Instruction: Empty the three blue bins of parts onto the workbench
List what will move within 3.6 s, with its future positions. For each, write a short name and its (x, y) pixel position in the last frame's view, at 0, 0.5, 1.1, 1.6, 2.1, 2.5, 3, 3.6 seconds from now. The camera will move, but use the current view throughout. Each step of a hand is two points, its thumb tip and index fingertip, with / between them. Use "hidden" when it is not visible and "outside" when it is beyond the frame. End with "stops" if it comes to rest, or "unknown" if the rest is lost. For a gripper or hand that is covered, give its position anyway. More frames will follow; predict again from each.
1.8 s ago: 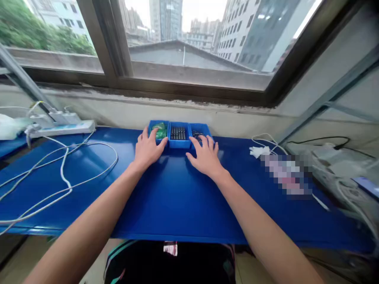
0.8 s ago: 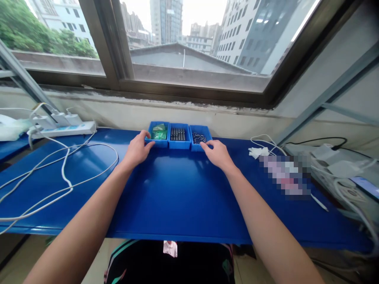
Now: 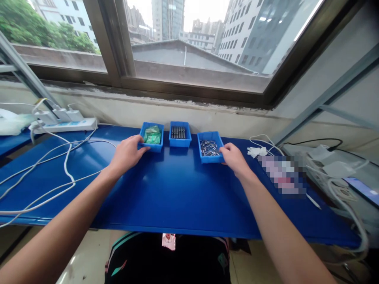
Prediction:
blue plastic bin: (152, 136) (152, 145) (155, 148) (156, 148) (159, 148) (156, 143) (152, 137) (141, 127)
blue plastic bin: (211, 147) (213, 154) (209, 154) (206, 154) (203, 153) (202, 150) (206, 147) (221, 135)
bunch of small green packets: (152, 135) (156, 149) (172, 161) (173, 161) stops
bunch of thin metal pins: (209, 148) (212, 158) (206, 159) (202, 159) (192, 164) (192, 166) stops
left hand: (148, 147)/(143, 145) (145, 159)/(148, 153) (154, 167)/(160, 146) (158, 169)/(155, 145) (157, 170)/(159, 149) (150, 166)/(158, 150) (144, 161)/(155, 145) (142, 136)/(127, 126)
right hand: (219, 149)/(221, 152) (221, 152)/(222, 147) (209, 160)/(214, 146) (204, 168)/(209, 150) (200, 167)/(203, 149) (202, 166)/(203, 148) (208, 165)/(206, 147) (224, 139)/(231, 133)

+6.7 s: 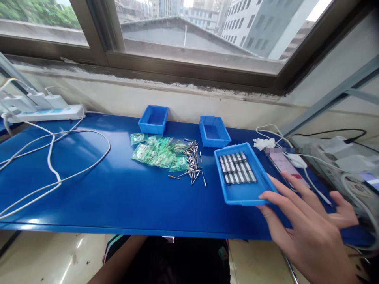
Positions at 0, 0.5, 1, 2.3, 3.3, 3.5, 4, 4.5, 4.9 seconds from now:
blue plastic bin: (244, 174) (230, 164) (230, 162) (230, 159) (232, 159) (234, 160) (249, 164) (252, 159) (213, 111)
bunch of grey metal parts: (237, 168) (229, 160) (228, 158) (206, 161) (206, 166) stops
right hand: (265, 198)/(262, 200) (247, 187)/(243, 186) (245, 181)/(239, 179) (219, 179)/(235, 162) (228, 180)/(234, 166) (230, 182)/(236, 168) (234, 188)/(254, 176) (230, 185)/(281, 173) (218, 125)/(240, 129)

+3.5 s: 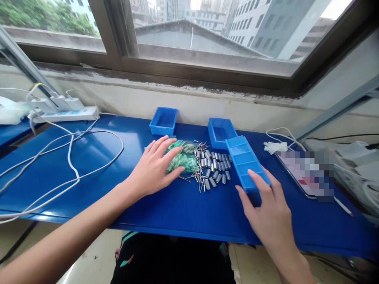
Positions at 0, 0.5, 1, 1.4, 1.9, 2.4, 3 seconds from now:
blue plastic bin: (222, 133) (222, 133) (222, 133) (222, 133) (222, 133) (219, 130) (214, 128)
blue plastic bin: (246, 163) (263, 168) (268, 164) (227, 115) (201, 121) (195, 128) (192, 126)
left hand: (182, 167)/(181, 149) (215, 157)/(208, 139) (214, 160)/(208, 148) (216, 155)/(215, 124) (194, 133)/(192, 131) (188, 137)/(187, 132) (186, 134)/(188, 131)
right hand: (240, 186)/(247, 172) (245, 192)/(267, 181) (242, 189)/(299, 179) (232, 129)/(253, 132) (217, 137)/(223, 133) (216, 140)/(217, 141) (212, 138)/(211, 136)

